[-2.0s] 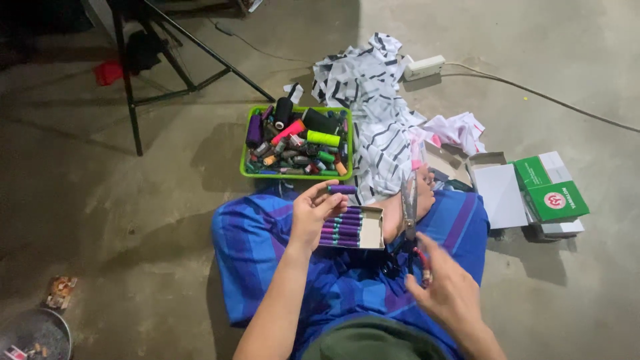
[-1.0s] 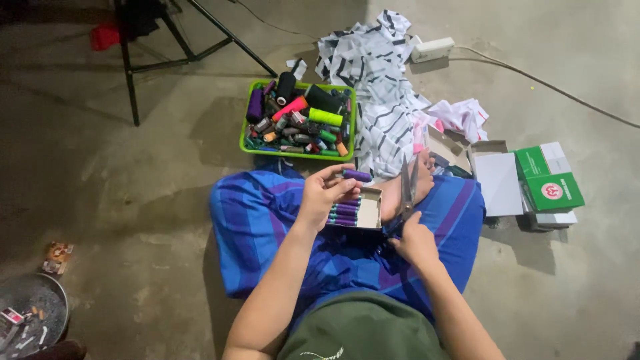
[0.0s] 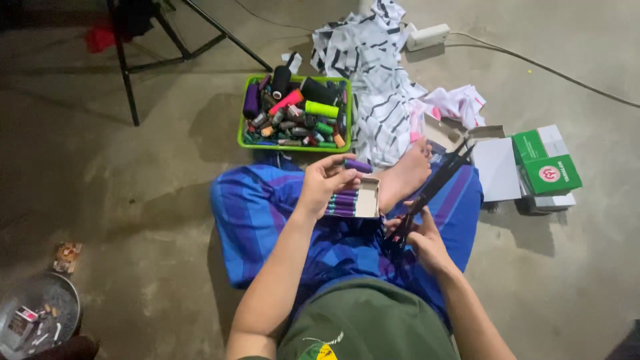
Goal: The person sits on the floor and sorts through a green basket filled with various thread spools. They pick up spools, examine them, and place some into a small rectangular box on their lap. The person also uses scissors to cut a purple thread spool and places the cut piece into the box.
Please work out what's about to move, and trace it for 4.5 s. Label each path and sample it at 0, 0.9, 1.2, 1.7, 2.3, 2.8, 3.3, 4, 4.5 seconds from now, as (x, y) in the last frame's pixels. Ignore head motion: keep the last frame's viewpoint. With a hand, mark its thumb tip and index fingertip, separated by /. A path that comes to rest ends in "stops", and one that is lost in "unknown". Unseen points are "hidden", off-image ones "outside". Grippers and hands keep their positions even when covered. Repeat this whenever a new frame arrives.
large black tailor scissors: (425, 198) (422, 199) (421, 200) (420, 208) (432, 214) (426, 199) (426, 190) stops
purple thread spool: (357, 166) (354, 158) (351, 151) (349, 153) (341, 153) (348, 163) (364, 186) (346, 177) (306, 166)
left hand: (356, 172)/(354, 156) (353, 165)/(350, 149) (349, 159)/(347, 140) (344, 162)/(345, 142) (338, 163)/(338, 143) (345, 171)/(343, 153) (362, 197)/(363, 175) (352, 182)/(344, 165) (309, 172)/(304, 156)
right hand: (406, 240)/(407, 201) (399, 237)/(410, 202) (444, 230)/(425, 204) (483, 244)/(440, 218) (482, 242)/(444, 219) (405, 239)/(413, 220) (374, 195)/(374, 185) (353, 183)/(353, 173) (315, 169)/(310, 162)

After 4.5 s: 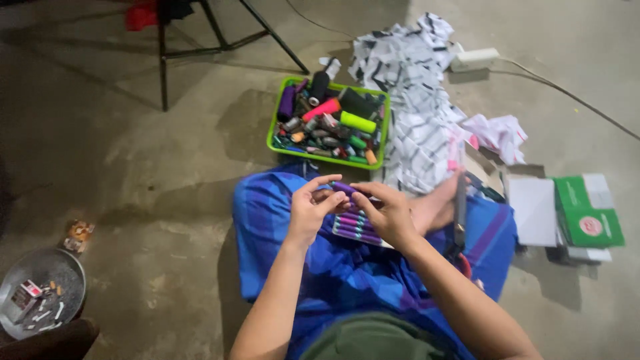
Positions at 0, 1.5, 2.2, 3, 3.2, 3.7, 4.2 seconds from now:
purple thread spool: (343, 188) (284, 164) (365, 185) (392, 200) stops
small red thread snips: hidden (293, 129) (411, 196) (411, 217) (411, 218) (408, 220) (408, 223)
left hand: (344, 194)/(340, 176) (279, 169)/(279, 158) (360, 189)/(358, 172) (384, 207)/(385, 186) (387, 209)/(388, 188) (386, 210)/(387, 188) (380, 209)/(381, 188)
right hand: (354, 193)/(349, 185) (293, 114)/(295, 115) (423, 178)/(389, 190) (411, 206)/(405, 233) (408, 207)/(407, 229) (405, 209)/(399, 228) (406, 214)/(402, 235)

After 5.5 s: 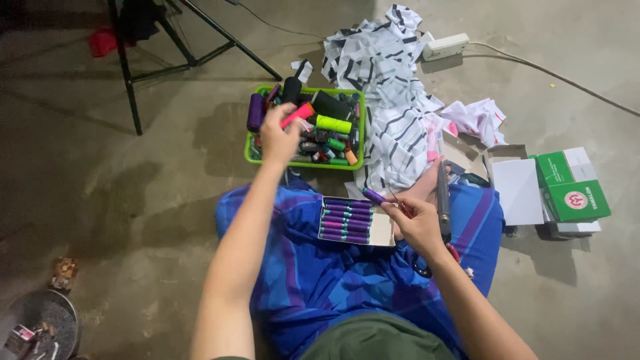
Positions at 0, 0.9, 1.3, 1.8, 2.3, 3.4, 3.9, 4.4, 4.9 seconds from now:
purple thread spool: (375, 197) (382, 209) stops
small red thread snips: (402, 206) (405, 215) (415, 214) (398, 207) (397, 207) (389, 209) (388, 209) (410, 218) (412, 224)
left hand: (298, 121)/(296, 109) (381, 204)/(384, 200) (384, 213)/(387, 208) (378, 207)/(368, 186) (373, 217)/(371, 196) (371, 214)/(373, 206) (369, 210)/(369, 201) (330, 203)/(326, 193) (312, 202)/(311, 196)
right hand: (382, 203)/(382, 195) (384, 210)/(386, 208) (387, 215)/(398, 224) (381, 211)/(381, 198) (383, 211)/(382, 198) (393, 216)/(391, 207) (388, 216)/(387, 202) (407, 223)/(404, 217) (412, 231)/(417, 230)

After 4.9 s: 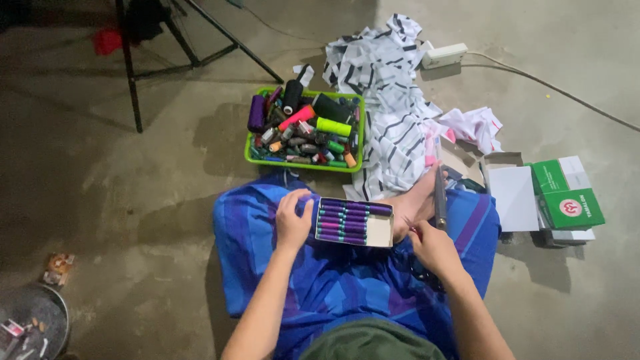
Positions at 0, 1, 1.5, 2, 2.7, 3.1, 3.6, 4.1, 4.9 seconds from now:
thicker purple thread spool: hidden (333, 135) (341, 154) (373, 175) (402, 176) (391, 186) (391, 204) (390, 200) (379, 206)
left hand: (311, 201)/(310, 195) (340, 135)/(336, 129) (332, 151)/(328, 147) (364, 177)/(359, 163) (333, 109)/(329, 91) (390, 201)/(394, 172) (389, 208)/(392, 205) (385, 205)/(386, 207) (379, 213)/(367, 193)
right hand: (410, 234)/(415, 233) (415, 247)/(406, 232) (396, 230)/(393, 217) (374, 179)/(376, 168) (411, 180)/(408, 170) (398, 194)/(399, 178) (396, 207)/(396, 196) (395, 204)/(398, 194) (388, 211)/(390, 201)

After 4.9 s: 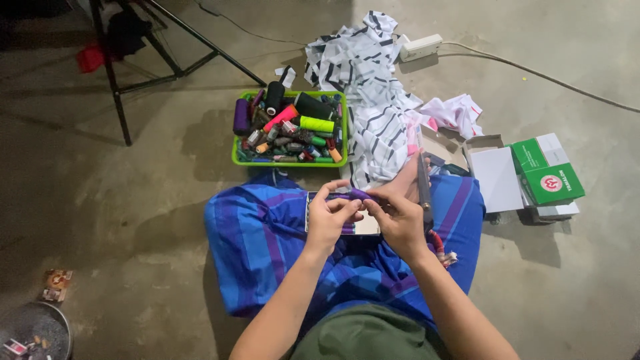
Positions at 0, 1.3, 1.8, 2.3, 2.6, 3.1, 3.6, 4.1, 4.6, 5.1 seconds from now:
small red thread snips: hidden hidden hidden hidden hidden (397, 215) (417, 203) (396, 211) (395, 214) (394, 216)
thicker purple thread spool: (359, 195) (375, 201) (374, 202) (375, 203) (370, 200) (366, 200) (371, 202) (372, 208) stops
left hand: (360, 202)/(348, 184) (373, 208)/(363, 188) (367, 209)/(354, 188) (367, 224)/(356, 188) (369, 211)/(365, 190) (363, 206)/(359, 190) (368, 208)/(366, 192) (375, 219)/(373, 198) stops
right hand: (367, 198)/(368, 188) (385, 205)/(386, 196) (381, 206)/(383, 196) (385, 204)/(384, 196) (395, 197)/(387, 194) (396, 223)/(399, 215) (418, 200)/(405, 194) (398, 216)/(392, 201) (393, 221)/(390, 206) (389, 221)/(384, 206)

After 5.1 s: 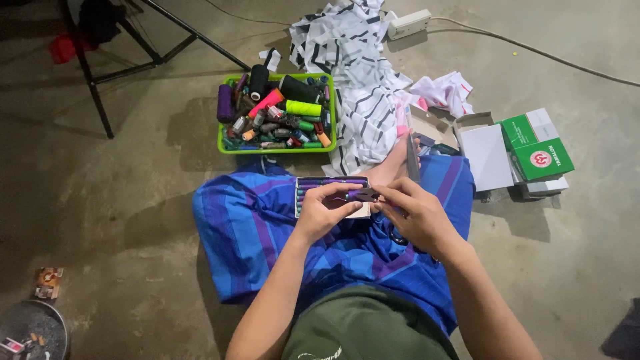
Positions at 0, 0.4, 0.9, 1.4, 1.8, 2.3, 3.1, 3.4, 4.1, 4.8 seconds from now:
small red thread snips: (381, 198) (376, 199) (378, 199) (390, 204) (395, 196) (371, 197) (376, 190) (393, 185) hidden hidden
thicker purple thread spool: (359, 195) (359, 196) (359, 196) (362, 196) (370, 185) (355, 191) stops
left hand: (362, 205)/(359, 185) (362, 205)/(360, 185) (361, 206)/(359, 185) (360, 204)/(360, 185) (346, 191)/(343, 178) (339, 206)/(340, 190) (336, 204)/(338, 193) (318, 199)/(322, 194) (372, 217)/(365, 190) (262, 144)/(259, 136)
right hand: (377, 204)/(371, 188) (375, 205)/(370, 188) (375, 208)/(372, 191) (372, 201)/(374, 185) (383, 192)/(385, 181) (367, 201)/(365, 186) (371, 194)/(377, 184) (384, 214)/(390, 193) (380, 196)/(379, 182) (339, 188)/(315, 187)

